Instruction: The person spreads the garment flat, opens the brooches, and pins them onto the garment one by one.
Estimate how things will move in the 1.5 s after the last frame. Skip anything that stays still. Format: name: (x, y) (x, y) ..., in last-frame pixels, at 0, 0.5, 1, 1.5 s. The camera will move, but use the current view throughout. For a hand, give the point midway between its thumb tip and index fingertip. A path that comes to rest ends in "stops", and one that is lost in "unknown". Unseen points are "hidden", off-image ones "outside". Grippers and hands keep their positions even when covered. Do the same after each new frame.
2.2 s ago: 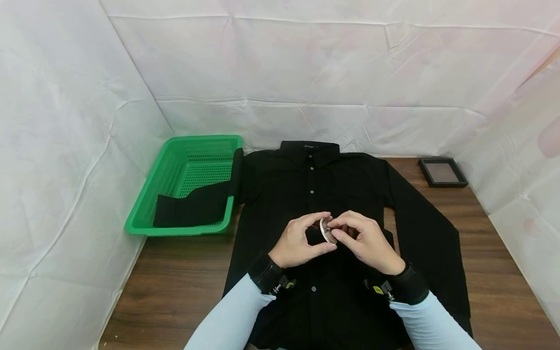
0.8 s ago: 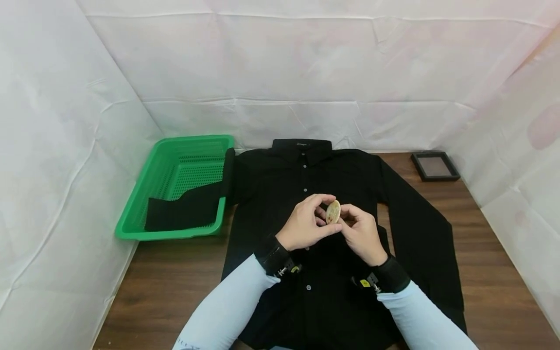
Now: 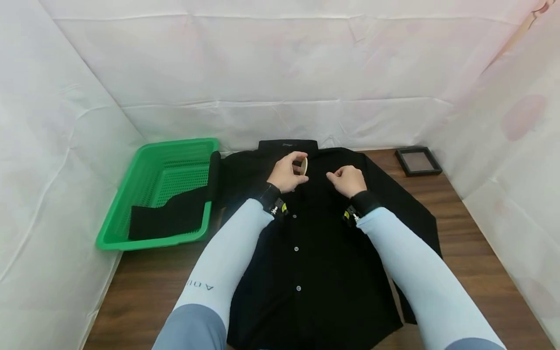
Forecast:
round cream brooch: (304, 166) (303, 164) (315, 164) (318, 166)
left hand: (307, 167) (305, 164) (317, 164) (318, 165)

